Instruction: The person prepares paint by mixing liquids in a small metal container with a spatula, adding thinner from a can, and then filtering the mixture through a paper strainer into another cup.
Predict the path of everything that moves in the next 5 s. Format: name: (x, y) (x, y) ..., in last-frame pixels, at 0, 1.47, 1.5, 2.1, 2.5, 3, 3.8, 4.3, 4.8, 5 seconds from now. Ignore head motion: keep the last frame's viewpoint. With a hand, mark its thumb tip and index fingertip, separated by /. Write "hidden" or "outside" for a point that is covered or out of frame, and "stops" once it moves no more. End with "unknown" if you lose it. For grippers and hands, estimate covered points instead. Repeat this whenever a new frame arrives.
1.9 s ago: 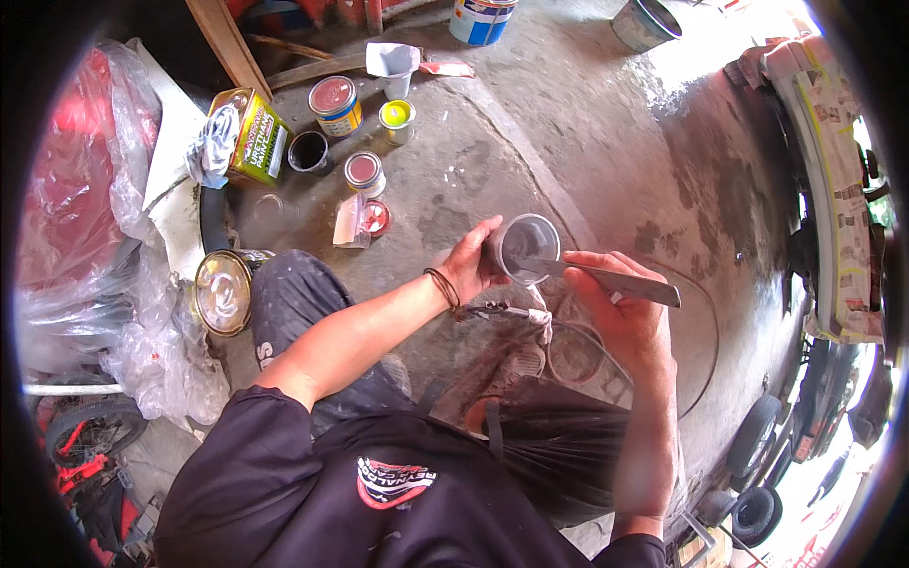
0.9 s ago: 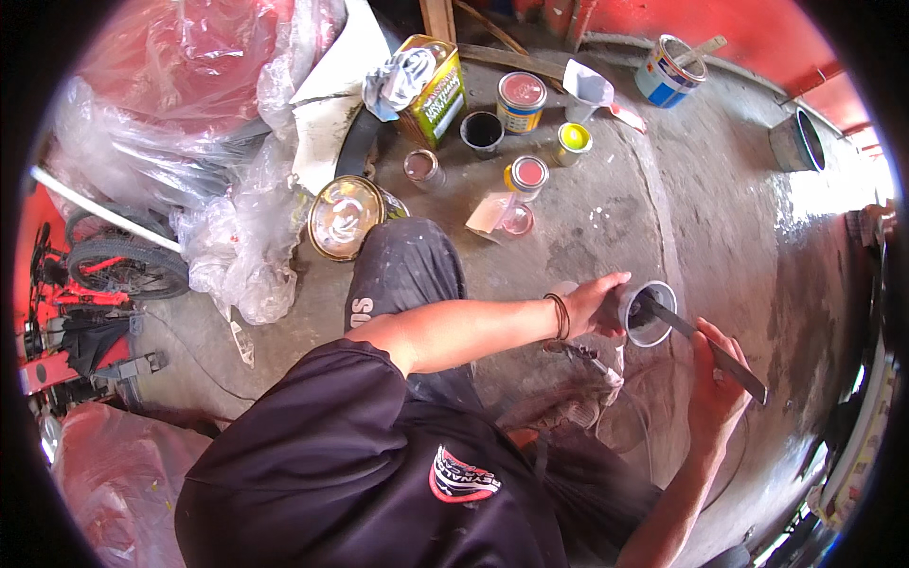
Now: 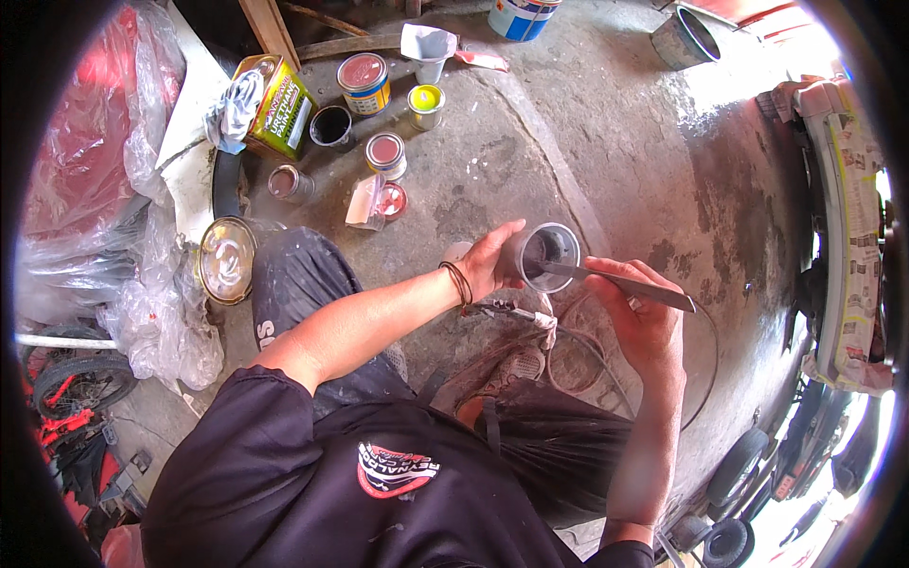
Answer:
clear plastic mixing cup: (545, 257) (535, 184) (530, 173) (435, 129) (461, 143) (525, 213) (514, 212) (485, 184) (508, 214) (500, 214)
flat metal spatula: (619, 284) (635, 219) (632, 211) (556, 132) (515, 251) (543, 300) (548, 268) (551, 264) (544, 270) (539, 270)
left hand: (520, 222)/(543, 241) (480, 160)/(511, 174) (473, 154)/(505, 165) (363, 126)/(399, 118) (410, 137)/(437, 137) (492, 160)/(525, 177) (489, 172)/(517, 189) (455, 150)/(475, 162) (472, 178)/(515, 188) (463, 179)/(504, 187)
right hand: (590, 283)/(590, 262) (672, 228)/(654, 216) (674, 220)/(654, 208) (624, 135)/(595, 128) (509, 271)/(504, 227) (567, 359)/(548, 304) (565, 325)/(572, 293) (582, 324)/(586, 292) (566, 304)/(551, 303) (561, 305)/(547, 305)

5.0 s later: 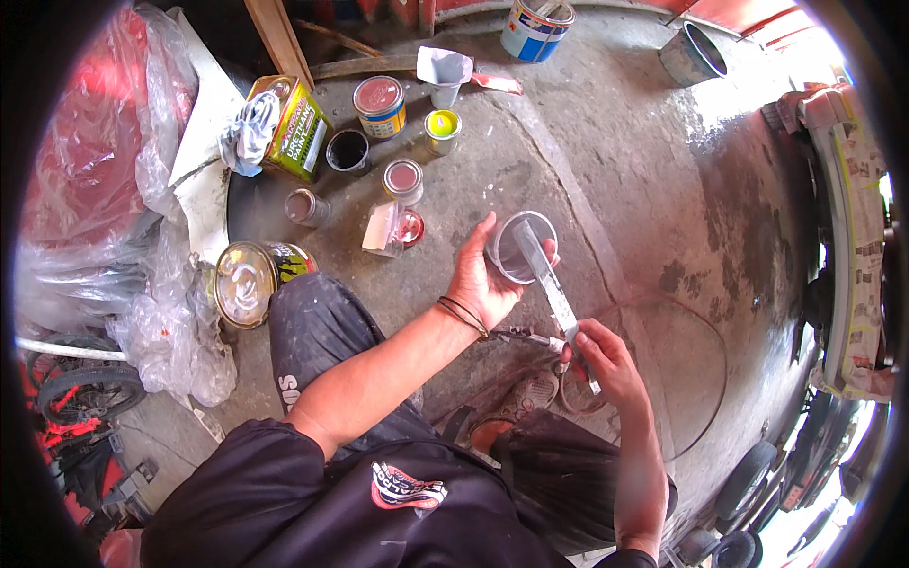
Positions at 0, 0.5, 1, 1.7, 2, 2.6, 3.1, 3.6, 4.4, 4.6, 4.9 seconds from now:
clear plastic mixing cup: (521, 247) (517, 222) (529, 243) (534, 229) (549, 232) (546, 251) (541, 242) (481, 234) (423, 280) (420, 279) (422, 271)
flat metal spatula: (557, 301) (579, 298) (558, 269) (618, 278) (605, 294) (590, 259) (603, 265) (566, 225) (450, 281) (449, 285) (453, 277)
left hand: (486, 212)/(525, 220) (483, 194)/(515, 197) (490, 209)/(528, 215) (511, 187)/(532, 198) (524, 191)/(546, 204) (522, 213)/(544, 227) (513, 209)/(536, 220) (448, 210)/(476, 212) (386, 280)/(411, 268) (383, 281)/(408, 268) (382, 275)/(402, 262)
right hand: (578, 336)/(564, 335) (602, 352)/(595, 332) (567, 324)/(578, 299) (662, 330)/(653, 299) (651, 345)/(645, 320) (630, 289)/(632, 267) (594, 265)/(593, 251) (567, 239)/(561, 220) (464, 289)/(450, 281) (457, 296)/(444, 287) (461, 285)/(449, 275)

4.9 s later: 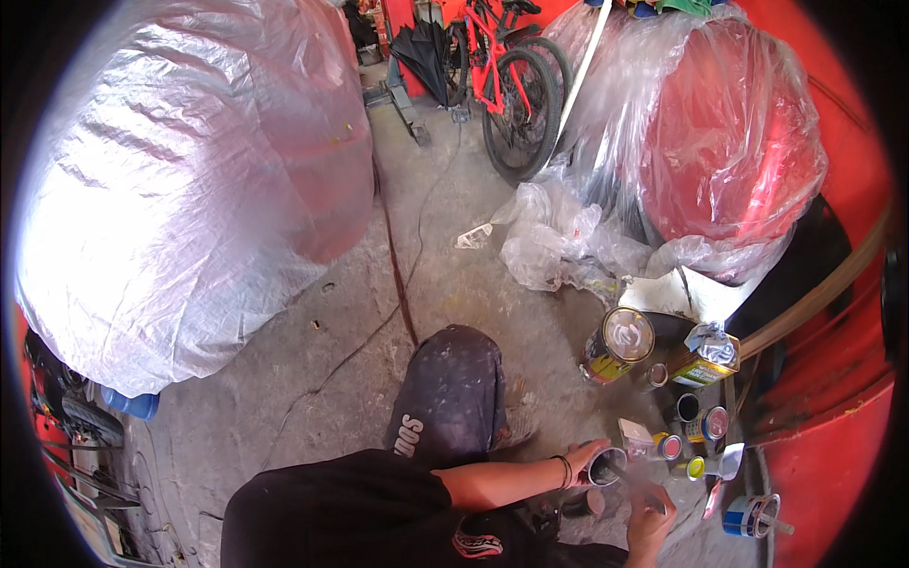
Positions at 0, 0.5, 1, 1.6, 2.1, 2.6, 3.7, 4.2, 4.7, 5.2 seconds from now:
clear plastic mixing cup: (605, 467) (612, 471) (611, 467) (607, 465) (614, 488) (610, 485) (622, 514) (607, 539) (631, 544) (602, 538)
flat metal spatula: (636, 487) (639, 491) (642, 489) (640, 490) (644, 513) (635, 510) (660, 529) (643, 559) (671, 567) (630, 566)
left hand: (608, 439)/(610, 452) (612, 440)/(619, 452) (609, 439)/(623, 454) (606, 436)/(614, 453) (616, 458)/(620, 475) (612, 455)/(616, 473) (638, 488)/(633, 508) (632, 519)/(620, 538) (660, 526)/(642, 544) (633, 522)/(614, 536)
right hand: (631, 492)/(636, 484) (635, 494)/(640, 486) (637, 490)/(642, 483) (635, 486)/(640, 478) (633, 506)/(636, 497) (627, 504)/(631, 495) (657, 525)/(663, 519) (640, 557)/(650, 552) (669, 564)/(674, 562) (629, 560)/(635, 557)

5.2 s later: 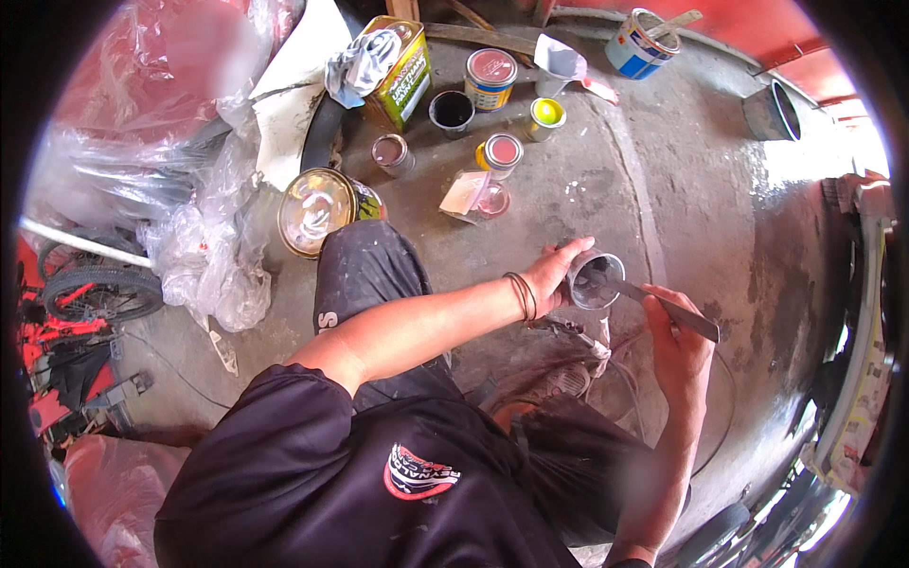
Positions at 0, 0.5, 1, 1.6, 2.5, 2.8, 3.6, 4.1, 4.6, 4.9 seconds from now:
clear plastic mixing cup: (595, 280) (585, 275) (584, 272) (583, 269) (559, 228) (454, 246) (418, 248) (411, 253) stops
flat metal spatula: (659, 304) (643, 298) (652, 287) (653, 294) (626, 208) (453, 204) (373, 220) (363, 227) stops
left hand: (589, 237)/(597, 257) (573, 233)/(591, 257) (574, 230)/(596, 254) (574, 227)/(595, 252) (562, 274)/(576, 293) (607, 394)/(607, 372) (553, 420)/(557, 404) (549, 419)/(550, 405) (509, 295)/(501, 286) (540, 304)/(565, 265)
right hand: (650, 303)/(648, 288) (637, 298)/(637, 278) (644, 289)/(644, 272) (640, 290)/(641, 276) (592, 214)/(592, 203) (462, 223)/(456, 213) (404, 239)/(401, 224) (479, 230)/(469, 216) (567, 349)/(563, 325) (558, 346)/(552, 331)

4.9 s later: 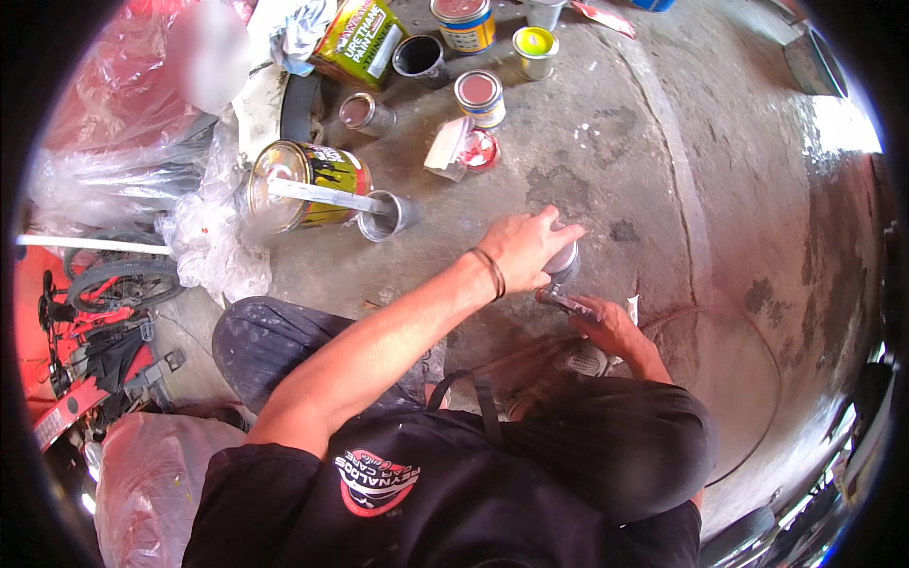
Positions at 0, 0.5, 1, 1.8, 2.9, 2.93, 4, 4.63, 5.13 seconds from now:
round spray gun cup lid: (560, 251) (506, 257) (469, 237) (446, 242) stops
pale pink paper strainer: (447, 146) (447, 146) (447, 146) (447, 146) (464, 140) (461, 140) (545, 210) (566, 179) (580, 208)
left hand: (543, 275)/(575, 228) (516, 255)/(518, 257) (482, 289)/(480, 261) outside (428, 154)/(421, 142) (423, 164)/(417, 142) (498, 130)/(564, 169) (505, 126)/(546, 154) (527, 144)/(534, 163)
right hand: (574, 325)/(570, 307) (594, 331)/(593, 307) (678, 331)/(681, 304) (589, 277)/(570, 250) (510, 168)/(519, 176) (493, 161)/(506, 173) (606, 209)/(585, 187) (589, 218)/(592, 179) (593, 207)/(607, 198)

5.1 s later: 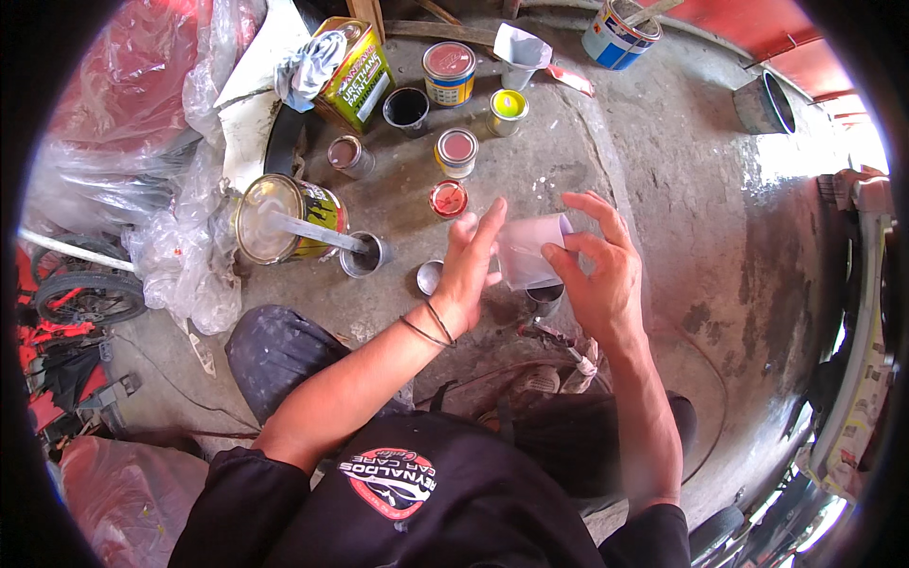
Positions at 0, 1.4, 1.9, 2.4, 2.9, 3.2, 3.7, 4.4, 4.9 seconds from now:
pale pink paper strainer: (534, 251) (574, 221) (510, 231) (520, 243) (548, 244) (608, 196) (635, 232) (596, 269) (534, 254)
pale pink paper strainer: hidden hidden hidden hidden (486, 243) (450, 192) (305, 94) (302, 143) (295, 146)
left hand: (499, 203)/(497, 214) (248, 119)/(275, 96) (527, 279)/(506, 184) (532, 302)/(519, 199) (492, 228)/(492, 195) (444, 180)/(464, 172) (316, 90)/(302, 87) (310, 133)/(304, 133) (440, 197)/(417, 123)
right hand: (550, 253)/(561, 245) (614, 209)/(600, 207) (541, 233)/(521, 233) (535, 253)/(519, 248) (590, 232)/(576, 231) (651, 194)/(636, 187) (679, 237)/(668, 231) (639, 265)/(627, 260) (584, 244)/(570, 238)

